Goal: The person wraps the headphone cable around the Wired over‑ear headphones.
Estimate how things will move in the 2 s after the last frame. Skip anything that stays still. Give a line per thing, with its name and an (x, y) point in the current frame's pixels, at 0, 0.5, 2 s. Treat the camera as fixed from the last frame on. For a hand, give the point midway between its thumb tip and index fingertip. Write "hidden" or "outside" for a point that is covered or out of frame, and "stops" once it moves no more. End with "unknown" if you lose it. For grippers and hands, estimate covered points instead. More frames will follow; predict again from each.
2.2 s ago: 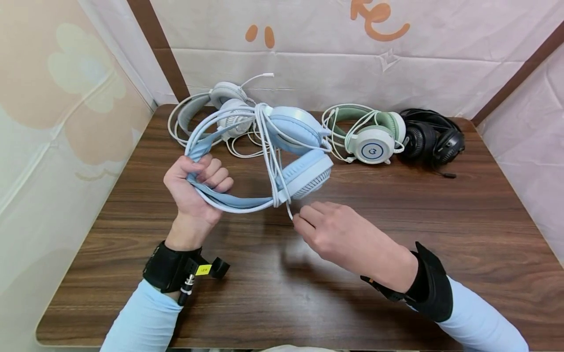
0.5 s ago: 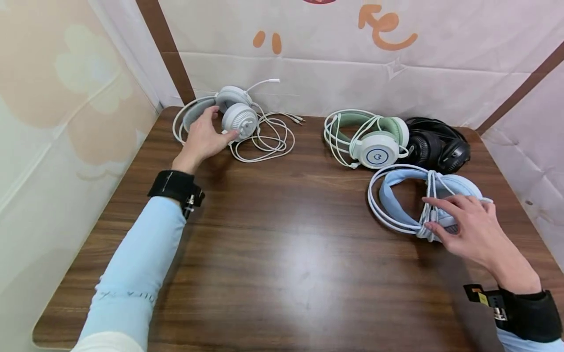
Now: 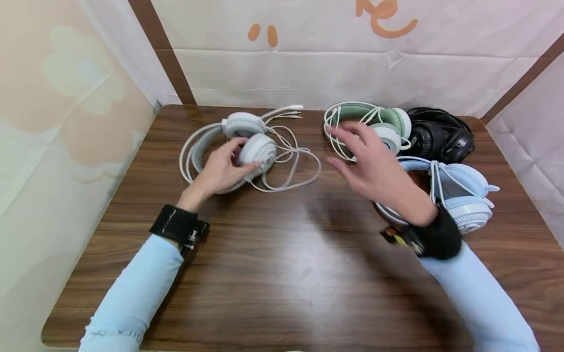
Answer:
white-grey wired headphones: (231, 152) (241, 175) (246, 177)
left hand: (242, 153) (264, 188) (205, 171)
right hand: (321, 144) (259, 124) (330, 148)

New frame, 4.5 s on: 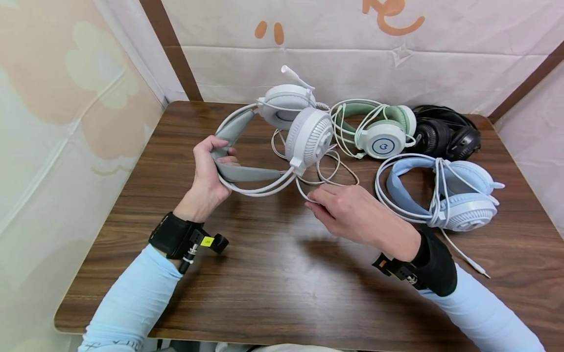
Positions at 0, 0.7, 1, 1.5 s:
white-grey wired headphones: (273, 140) (266, 146) (259, 148) (271, 173)
left hand: (217, 143) (209, 143) (203, 146) (218, 156)
right hand: (299, 203) (313, 211) (323, 210) (326, 172)

